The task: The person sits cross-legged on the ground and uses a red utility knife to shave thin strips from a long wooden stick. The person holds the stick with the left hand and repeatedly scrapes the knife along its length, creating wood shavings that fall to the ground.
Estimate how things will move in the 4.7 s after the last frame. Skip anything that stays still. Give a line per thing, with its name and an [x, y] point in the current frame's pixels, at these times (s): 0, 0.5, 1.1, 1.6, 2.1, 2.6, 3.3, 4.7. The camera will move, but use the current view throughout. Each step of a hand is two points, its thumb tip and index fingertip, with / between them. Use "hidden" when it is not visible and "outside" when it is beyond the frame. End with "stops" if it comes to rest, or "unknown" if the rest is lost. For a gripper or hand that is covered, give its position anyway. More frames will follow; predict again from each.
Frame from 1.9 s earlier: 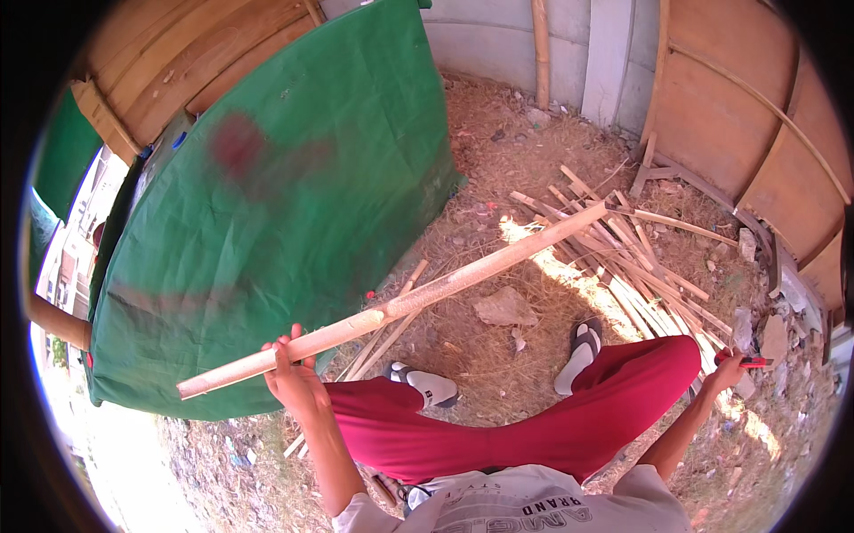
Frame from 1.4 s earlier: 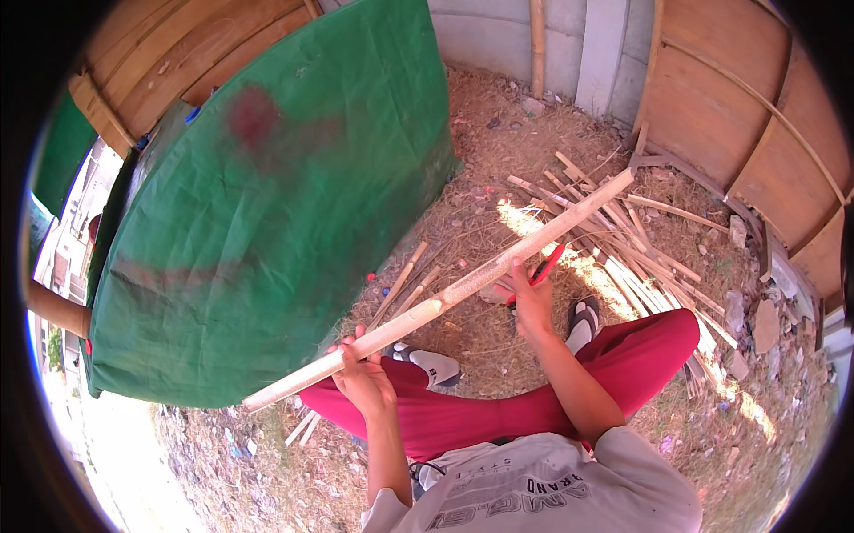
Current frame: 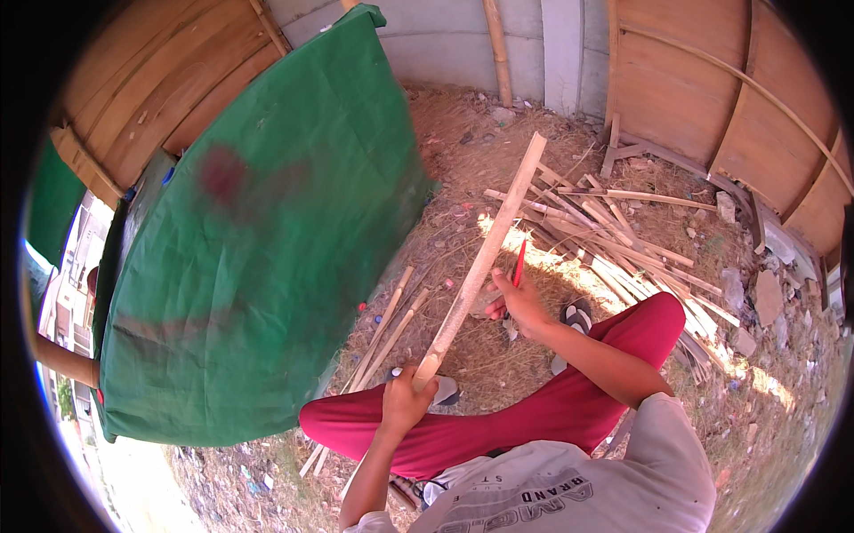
long flat bamboo strip: [444, 340] [443, 328] [448, 338] [452, 361] [442, 402] [425, 372] [448, 349] [431, 412]
red utility knife: [516, 273] [481, 305] [470, 340] [490, 302] [524, 265] [511, 280] [472, 343] [551, 252]
left hand: [436, 381]/[421, 373] [444, 376]/[440, 381] [455, 368]/[450, 377] [454, 398]/[445, 403] [417, 478]/[408, 476] [418, 452]/[409, 450] [453, 383]/[443, 384] [395, 483]/[391, 482]
right hand: [495, 271]/[500, 286] [485, 316]/[486, 303] [470, 351]/[476, 338] [485, 309]/[491, 300] [518, 265]/[523, 265] [503, 281]/[510, 282] [469, 352]/[474, 341] [543, 252]/[555, 261]

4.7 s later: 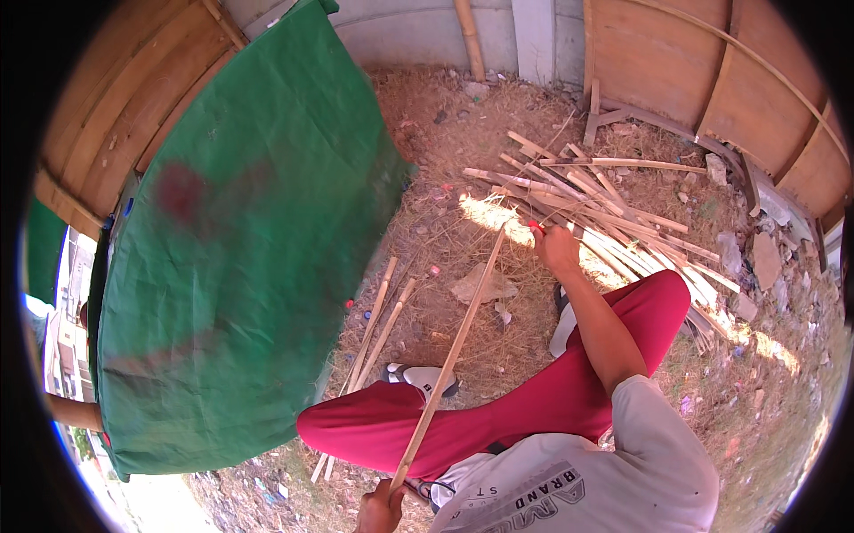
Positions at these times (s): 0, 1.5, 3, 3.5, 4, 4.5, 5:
long flat bamboo strip: [430, 410] [429, 356] [430, 419] [402, 375] [419, 395] [419, 341] [426, 356]
red utility knife: [538, 231] [448, 352] [518, 245] [527, 228] [481, 279] [454, 338] [451, 352]
left hand: [402, 487]/[399, 485] [439, 396]/[427, 403] [417, 491]/[411, 487] [393, 461]/[381, 464] [431, 449]/[420, 451] [432, 390]/[428, 396] [443, 393]/[429, 403]
right hand: [530, 231]/[543, 240] [447, 361]/[450, 346] [515, 248]/[525, 251] [520, 229]/[532, 234] [474, 281]/[478, 278] [449, 348]/[453, 337] [448, 361]/[452, 350]

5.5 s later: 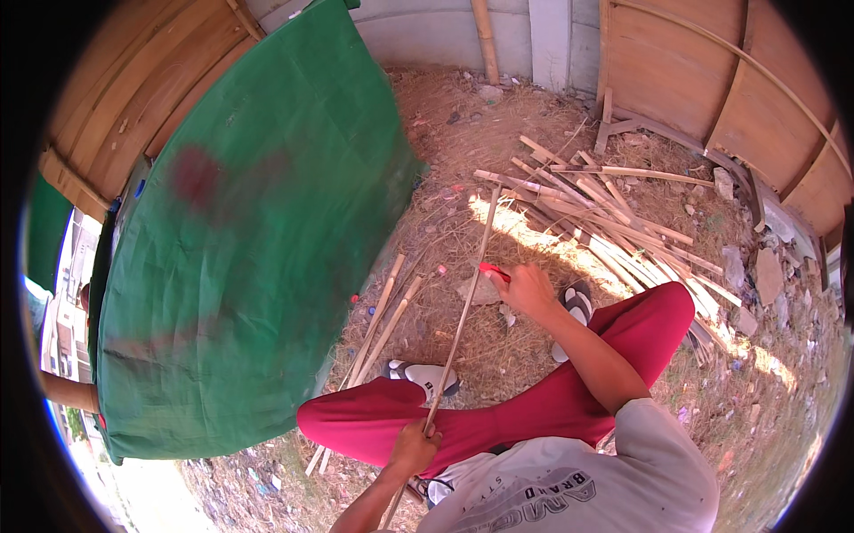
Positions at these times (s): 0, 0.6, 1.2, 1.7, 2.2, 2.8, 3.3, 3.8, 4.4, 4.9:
long flat bamboo strip: [443, 382] [427, 414] [437, 368] [431, 350] [432, 341] [440, 382] [433, 406] [424, 345] [437, 355] [449, 383]
red utility knife: [495, 272] [540, 241] [480, 305] [473, 314] [460, 346] [482, 289] [531, 236] [451, 354] [462, 330] [503, 273]
left hand: [437, 434]/[427, 436] [395, 491]/[394, 489] [439, 419]/[427, 422] [437, 403]/[428, 408] [442, 381]/[434, 397] [438, 438]/[427, 441] [417, 479]/[409, 481] [438, 402]/[425, 410] [440, 405]/[434, 406] [442, 431]/[434, 432]
right hand: [488, 278]/[498, 275] [533, 241]/[541, 249] [481, 306]/[468, 296] [474, 320]/[460, 316] [457, 355]/[454, 338] [479, 298]/[482, 288] [524, 239]/[529, 239] [448, 364]/[452, 348] [459, 339]/[464, 326] [494, 277]/[502, 272]

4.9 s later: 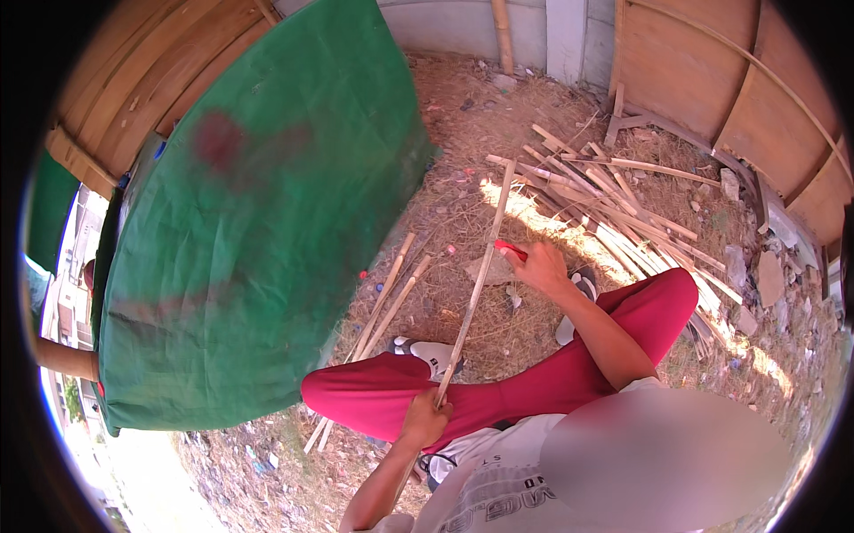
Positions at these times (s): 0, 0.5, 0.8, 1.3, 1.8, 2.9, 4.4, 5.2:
long flat bamboo strip: [455, 357] [448, 392] [438, 370] [445, 351] [447, 332] [440, 324] [439, 380] [429, 406]
red utility knife: [512, 251] [552, 225] [543, 224] [535, 236] [473, 313] [459, 315] [511, 248] [523, 246]
left hand: [446, 405]/[439, 407] [414, 462]/[408, 457] [427, 444]/[411, 438] [438, 425]/[420, 411] [450, 400]/[435, 378] [441, 364]/[429, 357] [414, 449]/[408, 442] [390, 474]/[396, 454]
right hand: [504, 254]/[511, 250] [549, 226]/[555, 235] [536, 229]/[545, 231] [529, 239]/[541, 240] [470, 317]/[472, 310] [458, 323]/[465, 313] [508, 251]/[515, 249] [523, 246]/[534, 251]

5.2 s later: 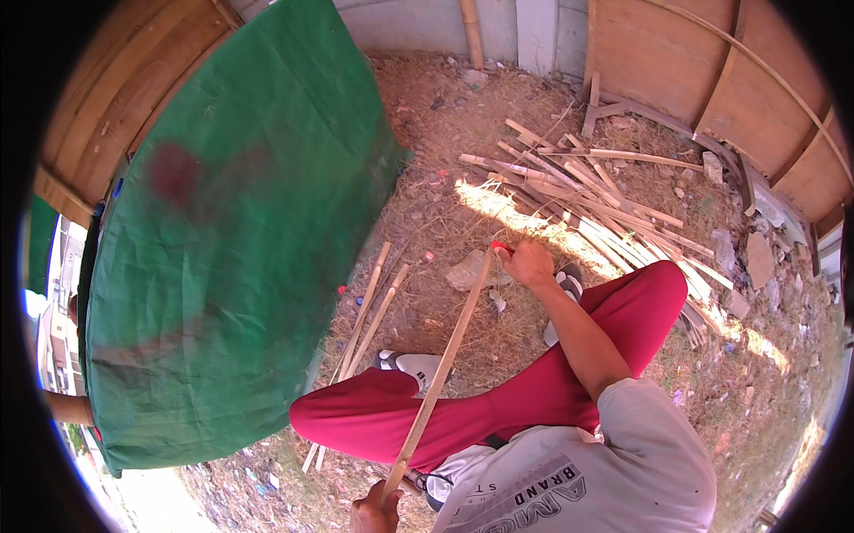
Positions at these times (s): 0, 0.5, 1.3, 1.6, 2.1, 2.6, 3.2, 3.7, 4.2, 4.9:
long flat bamboo strip: [420, 424] [416, 399] [429, 357] [434, 357] [434, 380] [429, 418] [411, 431] [422, 395] stops
red utility knife: [504, 249] [507, 246] [458, 340] [457, 336] [473, 292] [499, 252] [534, 234] [514, 256] [512, 242] [518, 241]
left hand: [388, 495]/[391, 475] [405, 480]/[397, 477] [454, 392]/[435, 397] [451, 393]/[435, 398] [434, 438]/[425, 436] [417, 487]/[408, 485] [389, 506]/[379, 507] [425, 468]/[427, 465] [427, 456]/[429, 451] [428, 458]/[429, 454]
right hand: [504, 250]/[517, 254] [502, 246]/[516, 250] [455, 347]/[460, 337] [455, 345]/[461, 332] [469, 297]/[476, 290] [496, 255]/[504, 252] [529, 238]/[540, 247] [508, 261]/[522, 262] [514, 251]/[512, 237] [521, 249]/[517, 230]

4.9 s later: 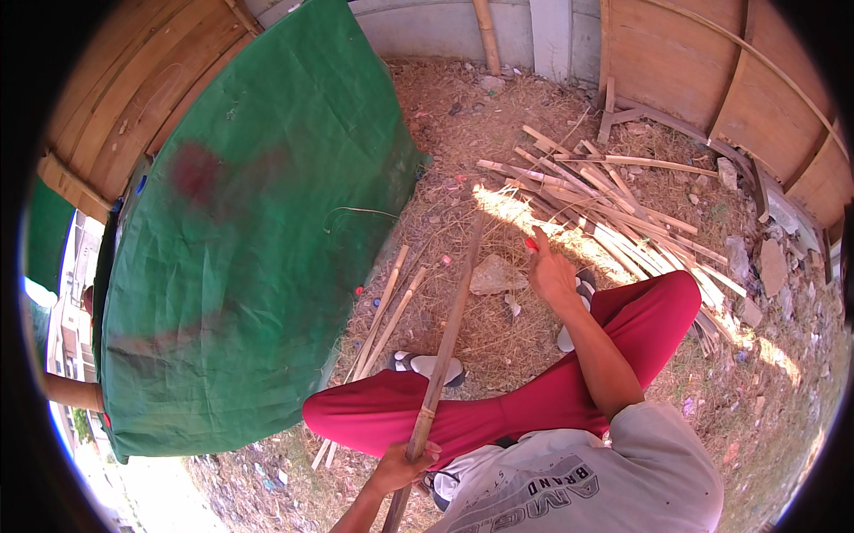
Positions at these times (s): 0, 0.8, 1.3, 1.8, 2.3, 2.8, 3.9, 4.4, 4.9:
long flat bamboo strip: [434, 389] [434, 386] [434, 389] [439, 362] [453, 345] [454, 342] [447, 338] [438, 351] [437, 358]
red utility knife: [532, 245] [529, 245] [543, 254] [546, 241] [495, 279] [495, 271] [469, 322] [464, 319] [464, 311]
left hand: [437, 457]/[438, 453] [438, 454]/[439, 450] [439, 454]/[441, 449] [443, 449]/[449, 434] [450, 417]/[463, 403] [450, 392]/[453, 403] [438, 362]/[443, 367] [437, 374]/[434, 385] [437, 386]/[434, 392]
right hand: [535, 253]/[531, 235] [531, 250]/[529, 239] [544, 256]/[561, 226] [530, 243]/[536, 254] [479, 279]/[467, 264] [478, 279]/[479, 265] [466, 328]/[472, 318] [464, 326]/[470, 311] [466, 315]/[473, 302]

